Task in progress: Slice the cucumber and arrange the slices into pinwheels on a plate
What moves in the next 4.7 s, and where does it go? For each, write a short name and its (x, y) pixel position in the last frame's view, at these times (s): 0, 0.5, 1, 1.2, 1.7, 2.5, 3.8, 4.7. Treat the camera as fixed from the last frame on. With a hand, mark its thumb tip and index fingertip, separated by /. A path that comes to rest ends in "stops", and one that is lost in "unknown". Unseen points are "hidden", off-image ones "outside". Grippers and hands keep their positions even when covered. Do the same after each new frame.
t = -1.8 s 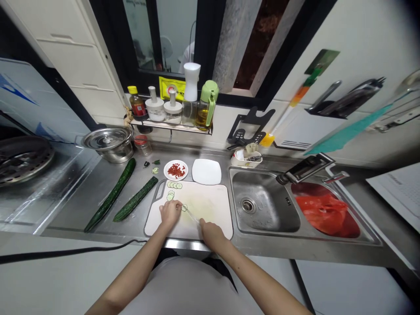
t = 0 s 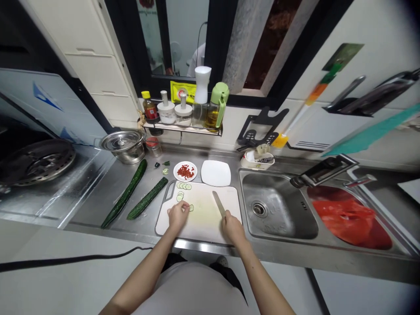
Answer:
kitchen knife: (220, 208) (220, 209) (220, 208) (221, 208) (221, 209) (206, 221) (202, 218) (203, 218)
cucumber slice: (191, 207) (180, 200) hidden hidden hidden (181, 198) stops
cucumber slice: (188, 186) (188, 186) (188, 186) (189, 187) (192, 191) (194, 204) stops
left hand: (188, 207)/(189, 207) (175, 200)/(177, 198) (186, 192)/(185, 187) (188, 189)/(187, 185) (188, 193)/(190, 191) (191, 204)/(192, 203) stops
right hand: (226, 218)/(225, 217) (226, 219)/(225, 217) (227, 219)/(225, 216) (227, 220)/(225, 216) (227, 220)/(225, 216) (216, 234)/(212, 231) (210, 233)/(206, 227) (212, 233)/(208, 228)

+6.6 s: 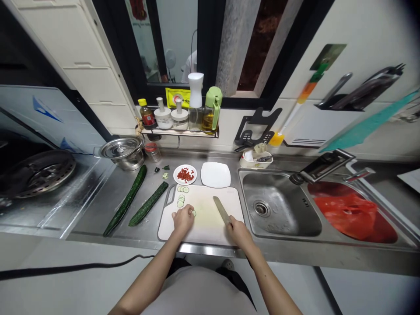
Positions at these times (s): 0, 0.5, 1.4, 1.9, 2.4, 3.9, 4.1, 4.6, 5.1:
kitchen knife: (223, 214) (223, 212) (222, 213) (222, 213) (208, 225) (202, 221) (202, 220) stops
cucumber slice: (194, 213) (180, 204) hidden hidden hidden (180, 203) stops
cucumber slice: (186, 189) (186, 189) (186, 189) (195, 204) stops
left hand: (190, 214)/(193, 210) (177, 206)/(178, 204) (183, 191)/(184, 188) (194, 205)/(194, 203) (191, 209)/(192, 206) stops
right hand: (231, 224)/(229, 223) (229, 223)/(227, 222) (229, 224)/(227, 223) (229, 224)/(227, 222) (219, 238)/(215, 234) (212, 238)/(207, 230) (212, 237)/(206, 229) (211, 237)/(206, 228) (214, 226)/(210, 223)

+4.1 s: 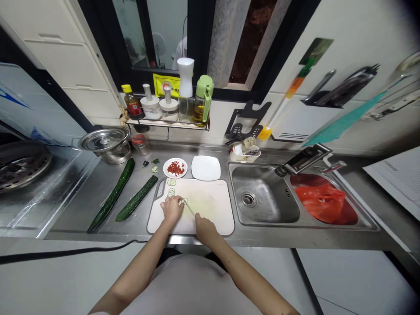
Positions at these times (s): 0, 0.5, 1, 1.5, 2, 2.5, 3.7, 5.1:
kitchen knife: (192, 212) (192, 212) (194, 209) (203, 208) (214, 203) (213, 202) stops
cucumber slice: (185, 201) (185, 201) (185, 200) (186, 200) (187, 200) (170, 203) hidden (169, 199)
cucumber slice: (173, 182) (173, 182) (173, 182) (173, 182) (173, 182) (173, 182) (174, 182) (186, 201)
left hand: (182, 203)/(182, 200) (182, 202)/(182, 201) (182, 202)/(182, 201) (182, 202)/(181, 199) (183, 201)/(184, 200) (165, 203)/(167, 201) (172, 185)/(171, 182) (183, 203)/(183, 199)
right hand: (202, 228)/(196, 220) (201, 227)/(197, 219) (204, 217)/(200, 215) (213, 216)/(209, 211) (220, 214)/(218, 210) stops

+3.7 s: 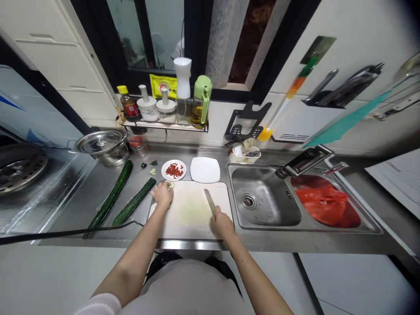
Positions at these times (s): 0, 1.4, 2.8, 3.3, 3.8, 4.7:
kitchen knife: (212, 206) (210, 207) (195, 218) (194, 216) (195, 213) (206, 207)
cucumber slice: (172, 185) (185, 205) stops
left hand: (170, 188)/(169, 185) (182, 206)/(182, 202) stops
right hand: (217, 217)/(216, 211) (218, 218)/(215, 213) (207, 229)/(201, 223) (206, 228)/(201, 222) (206, 224)/(201, 220) (215, 214)/(214, 213)

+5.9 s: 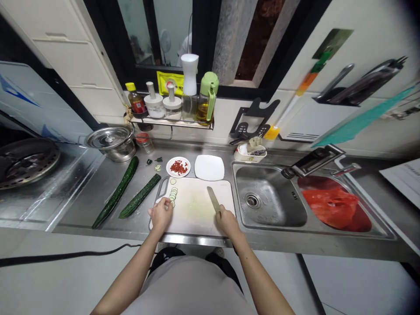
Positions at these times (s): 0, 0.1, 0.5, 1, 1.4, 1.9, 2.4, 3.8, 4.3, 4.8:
kitchen knife: (215, 203) (214, 203) (215, 203) (215, 202) (215, 203) (207, 211) (202, 215) (199, 213) (200, 210) (201, 208)
cucumber slice: (173, 181) (173, 181) (173, 181) (173, 180) (186, 193) (190, 201) stops
left hand: (170, 204)/(170, 203) (168, 204)/(168, 203) (170, 193)/(168, 188) (174, 182)/(172, 179) (184, 192)/(184, 190) (187, 200)/(187, 198) stops
right hand: (221, 213)/(220, 211) (221, 213)/(219, 211) (220, 213)/(219, 211) (220, 213)/(219, 210) (220, 213)/(219, 210) (216, 221)/(213, 220) (211, 226)/(209, 224) (209, 223)/(205, 220) (211, 220)/(205, 217) (212, 212)/(208, 212)

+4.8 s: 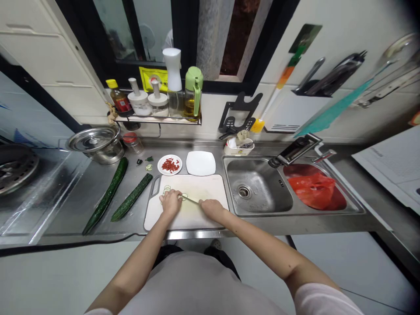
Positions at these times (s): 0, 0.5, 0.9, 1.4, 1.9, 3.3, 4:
kitchen knife: (195, 202) (206, 200) (216, 198) (222, 201) stops
cucumber slice: (184, 196) (185, 195) (186, 196) (165, 203) stops
left hand: (181, 197)/(182, 195) (182, 196)/(182, 193) (184, 196)/(185, 196) (164, 202)/(164, 201) (161, 204)/(162, 202) (190, 173)/(190, 174) (190, 175)/(190, 175)
right hand: (205, 205)/(202, 205) (214, 208)/(213, 206) (220, 207)/(219, 207) (223, 201)/(225, 197) (224, 201)/(229, 196) (217, 169)/(217, 169) (216, 171)/(217, 171)

